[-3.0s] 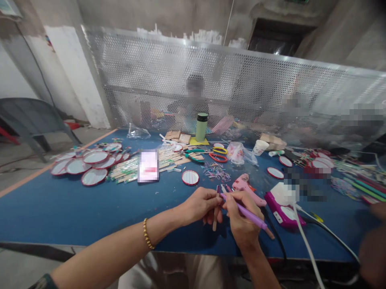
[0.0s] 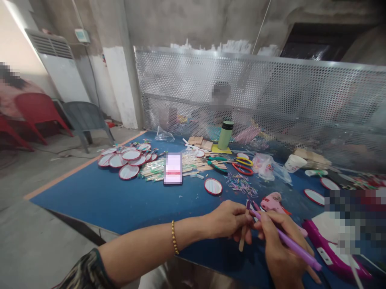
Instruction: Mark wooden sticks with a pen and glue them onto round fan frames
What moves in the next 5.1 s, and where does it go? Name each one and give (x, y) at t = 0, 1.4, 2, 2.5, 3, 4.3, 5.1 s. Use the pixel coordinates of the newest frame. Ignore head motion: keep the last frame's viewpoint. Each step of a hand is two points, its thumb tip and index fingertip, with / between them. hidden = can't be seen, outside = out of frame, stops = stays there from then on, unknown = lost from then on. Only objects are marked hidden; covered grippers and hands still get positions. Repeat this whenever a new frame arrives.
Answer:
purple pen: (283, 238) (290, 235) (292, 232) (283, 231) (281, 231) stops
left hand: (251, 219)/(251, 229) (263, 215)/(253, 231) stops
right hand: (262, 213)/(259, 219) (267, 210)/(262, 217) (266, 206)/(262, 214) (262, 209)/(259, 215) stops

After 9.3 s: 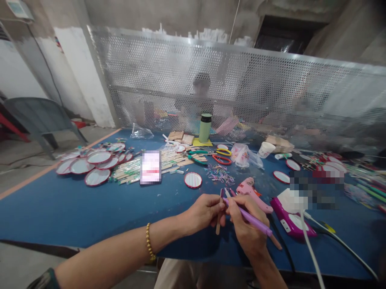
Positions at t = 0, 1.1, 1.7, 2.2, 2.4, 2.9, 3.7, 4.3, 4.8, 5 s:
purple pen: (247, 217) (250, 216) (248, 216) (248, 216) (248, 216) (248, 217) (248, 216) (248, 216) (252, 216) (265, 209)
flat wooden stick: (220, 218) (220, 218) (220, 218) (220, 217) (220, 217) (220, 218) (220, 217) (219, 217) (219, 218) (209, 189)
left hand: (235, 200)/(224, 217) (235, 200)/(225, 217) (235, 200)/(224, 217) (235, 200)/(224, 217) (234, 200)/(224, 217) (235, 200)/(224, 217) (235, 200)/(225, 217) (234, 200)/(224, 217) (233, 201)/(225, 214) (220, 181)/(218, 190)
right hand: (232, 198)/(229, 208) (232, 199)/(231, 206) (231, 199)/(230, 207) (231, 199)/(229, 207) (231, 199)/(229, 207) (231, 198)/(229, 207) (232, 199)/(230, 208) (232, 198)/(230, 207) (235, 197)/(233, 201) (249, 189)/(249, 187)

